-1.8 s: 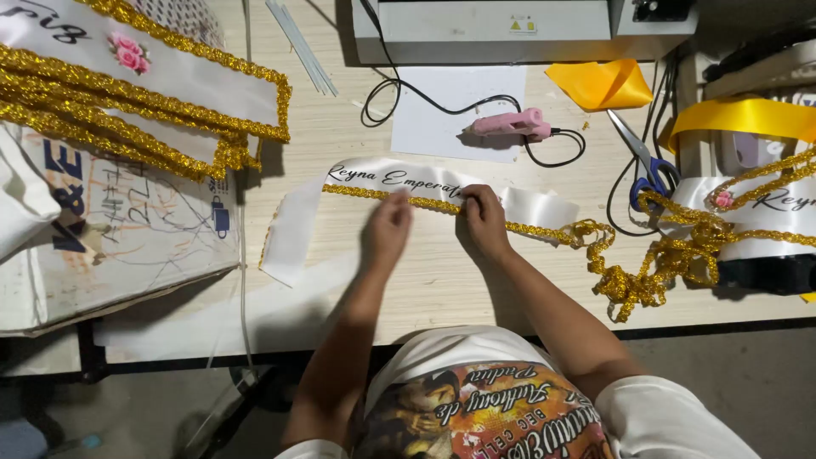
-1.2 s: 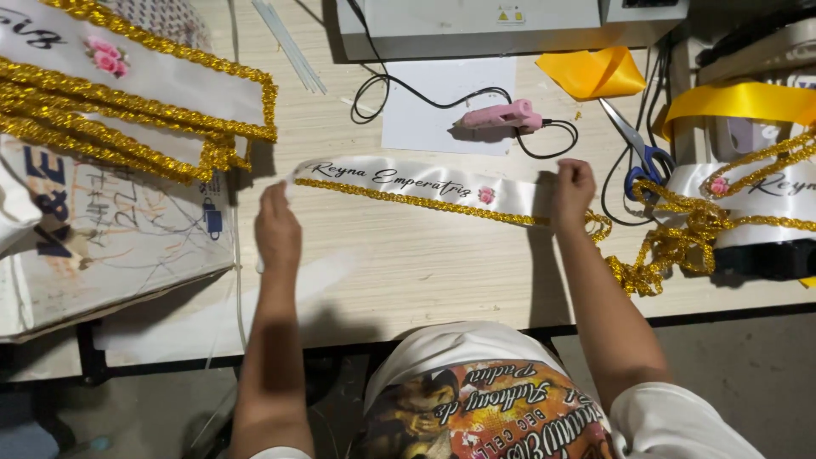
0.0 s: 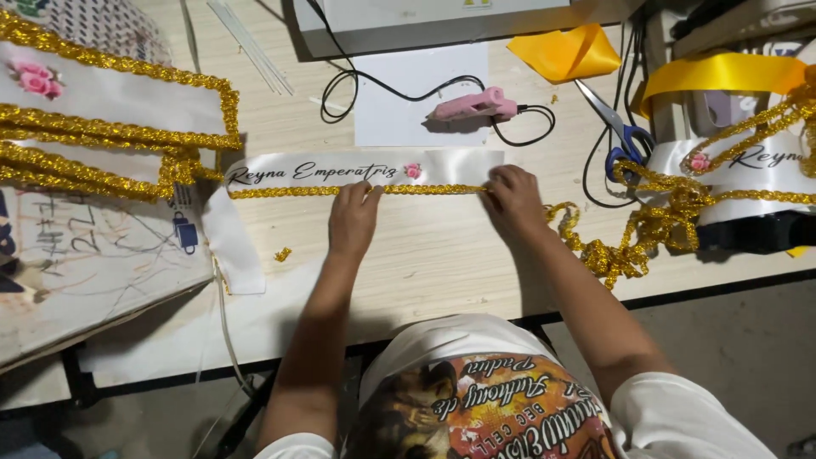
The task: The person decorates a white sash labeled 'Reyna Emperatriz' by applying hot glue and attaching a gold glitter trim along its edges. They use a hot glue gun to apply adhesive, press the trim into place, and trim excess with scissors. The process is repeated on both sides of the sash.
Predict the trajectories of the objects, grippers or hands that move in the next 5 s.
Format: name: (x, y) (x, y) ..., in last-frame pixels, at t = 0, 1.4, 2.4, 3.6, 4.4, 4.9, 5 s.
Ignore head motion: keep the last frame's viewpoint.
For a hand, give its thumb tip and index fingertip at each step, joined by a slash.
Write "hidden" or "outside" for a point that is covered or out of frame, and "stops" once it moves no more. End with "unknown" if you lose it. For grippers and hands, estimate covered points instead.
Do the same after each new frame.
left hand: (375, 201)/(380, 188) (375, 198)/(375, 190) (378, 207)/(380, 194) (442, 213)/(443, 190) stops
right hand: (479, 195)/(484, 187) (502, 208)/(497, 188) (448, 213)/(445, 192) (490, 207)/(494, 194) (503, 203)/(503, 194) stops

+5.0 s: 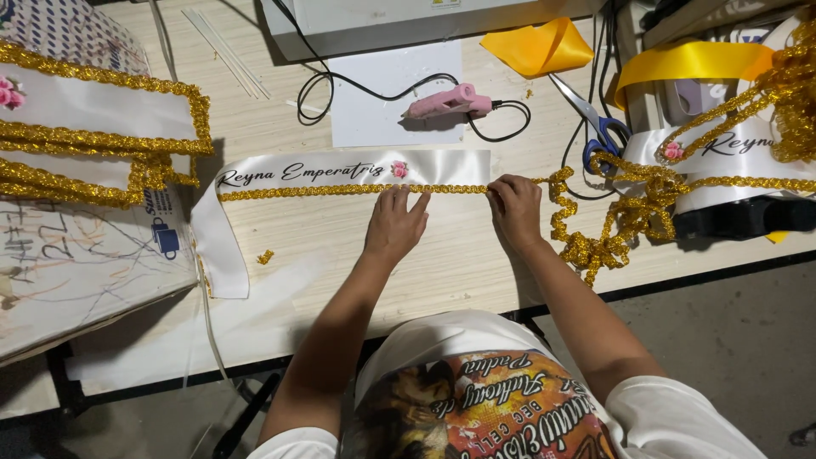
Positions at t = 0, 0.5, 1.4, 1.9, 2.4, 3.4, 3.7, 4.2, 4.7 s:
gold glitter trim: (479, 190) (480, 192) (461, 197) (456, 212) (461, 195) (471, 188) stops
pink hot glue gun: (451, 103) (451, 103) (451, 103) (451, 103) (451, 103) (470, 116) (462, 144) (453, 148) (461, 150)
left hand: (425, 214)/(426, 191) (404, 186)/(402, 173) (427, 202)/(424, 201) (421, 191)/(419, 190) (420, 194)/(425, 184) (435, 200)/(419, 180) stops
right hand: (487, 194)/(491, 186) (486, 197)/(493, 194) (461, 221)/(462, 211) (468, 212)/(464, 203) (483, 137)/(496, 123) (488, 132)/(474, 110) (479, 155)/(472, 137) (466, 158)/(465, 147) (474, 160)/(472, 147)

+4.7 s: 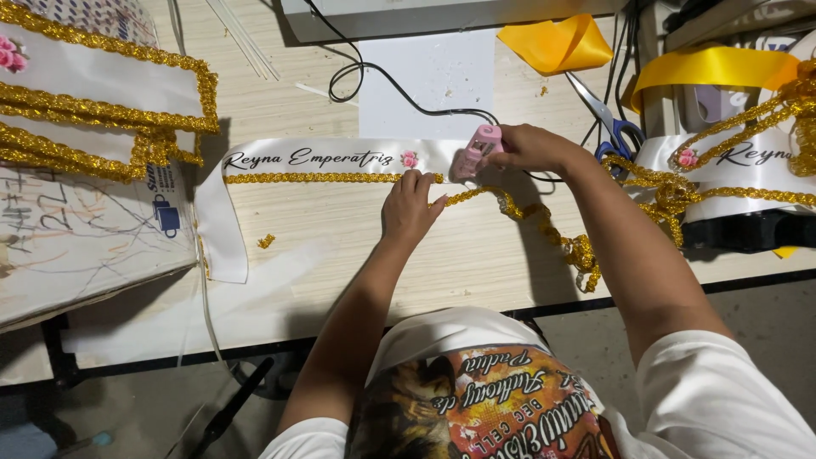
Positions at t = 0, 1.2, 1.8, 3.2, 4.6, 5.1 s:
gold glitter trim: (485, 190) (486, 193) (487, 194) (505, 215) (486, 192) (484, 187)
pink hot glue gun: (477, 152) (517, 154) (539, 94) (484, 74) stops
left hand: (444, 200)/(431, 177) (443, 201)/(429, 178) (442, 204)/(429, 178) (434, 205)/(430, 183) (418, 194)/(429, 182) (417, 194)/(428, 182)
right hand: (488, 162)/(487, 150) (528, 168)/(526, 149) (542, 119)/(543, 103) (445, 201)/(442, 203) (495, 190)/(500, 185) (492, 186)/(494, 180)

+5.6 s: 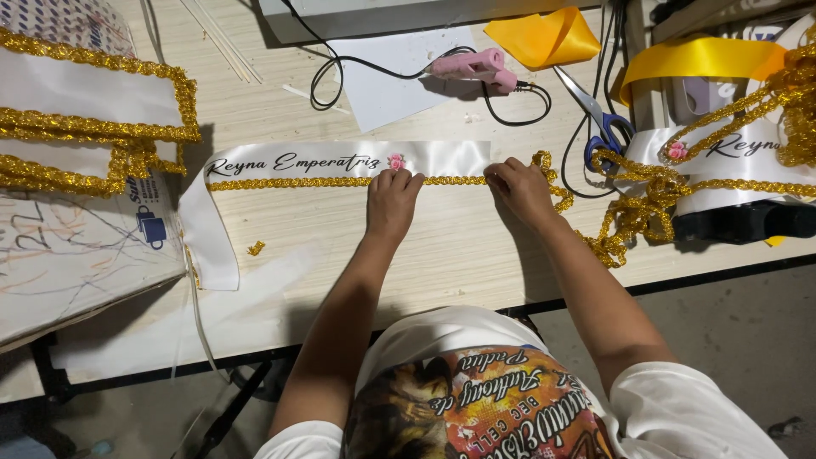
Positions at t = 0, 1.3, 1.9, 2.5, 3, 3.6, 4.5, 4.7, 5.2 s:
left hand: (410, 189)/(420, 177) (417, 203)/(438, 179) (419, 204)/(438, 179) (420, 202)/(440, 177) (420, 201)/(438, 177) (419, 203)/(434, 175) (412, 203)/(425, 174) (409, 203)/(417, 175) (389, 209)/(398, 188)
right hand: (490, 183)/(488, 174) (489, 205)/(473, 179) (485, 206)/(472, 180) (493, 204)/(489, 175) (487, 185)/(485, 185) (451, 208)/(453, 189) (477, 204)/(479, 188) (477, 203)/(479, 185) (499, 188)/(495, 166)

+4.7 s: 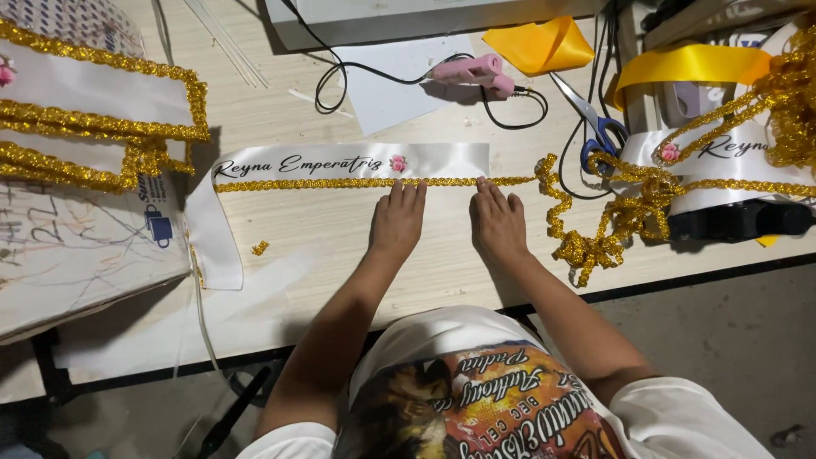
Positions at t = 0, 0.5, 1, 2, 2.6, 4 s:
white 'Reyna Emperatriz' sash: (321, 163) (335, 161) (337, 165) (332, 173) stops
gold glitter trim: (477, 181) (487, 177) (494, 184) (493, 194) stops
left hand: (412, 208)/(420, 181) (393, 214)/(401, 193) (379, 207)/(376, 185) (444, 231)/(442, 200) (451, 227)/(446, 193) (449, 227)/(451, 199)
right hand: (479, 208)/(480, 190) (501, 193)/(496, 171) (513, 196)/(505, 181) (467, 218)/(465, 202) (478, 218)/(480, 190) (495, 201)/(502, 196)

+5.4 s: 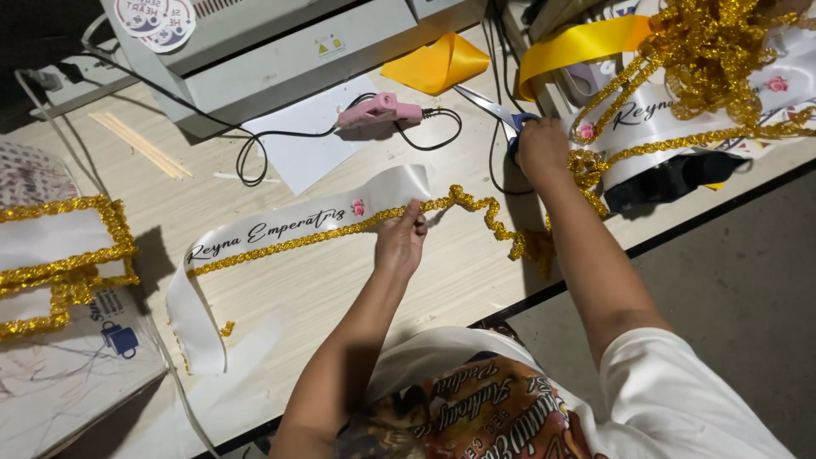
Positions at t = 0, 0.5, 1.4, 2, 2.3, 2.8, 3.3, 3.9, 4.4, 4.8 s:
white 'Reyna Emperatriz' sash: (288, 227) (293, 220) (287, 226) (281, 223) (296, 214) stops
gold glitter trim: (431, 205) (422, 192) (414, 179) (415, 179) (420, 186) (426, 185) (407, 192) (406, 193) (410, 195) (413, 197)
blue-handled scissors: (507, 117) (527, 123) (520, 167) (439, 237) (436, 235) (439, 233) stops
left hand: (415, 201)/(416, 204) (407, 198)/(411, 201) (402, 181)/(404, 188) (403, 180)/(406, 181) (405, 184)/(418, 186) (413, 186)/(422, 175) (419, 188)/(425, 182) (417, 188)/(420, 179) (420, 190)/(426, 183) (425, 192)/(431, 187)
right hand: (531, 133)/(532, 128) (532, 152)/(542, 131) (505, 207)/(507, 177) (471, 295)/(437, 260) (473, 292)/(435, 259) (479, 291)/(435, 256) (474, 290)/(437, 255) (473, 292)/(440, 262) (475, 286)/(442, 260) (475, 285)/(439, 257)

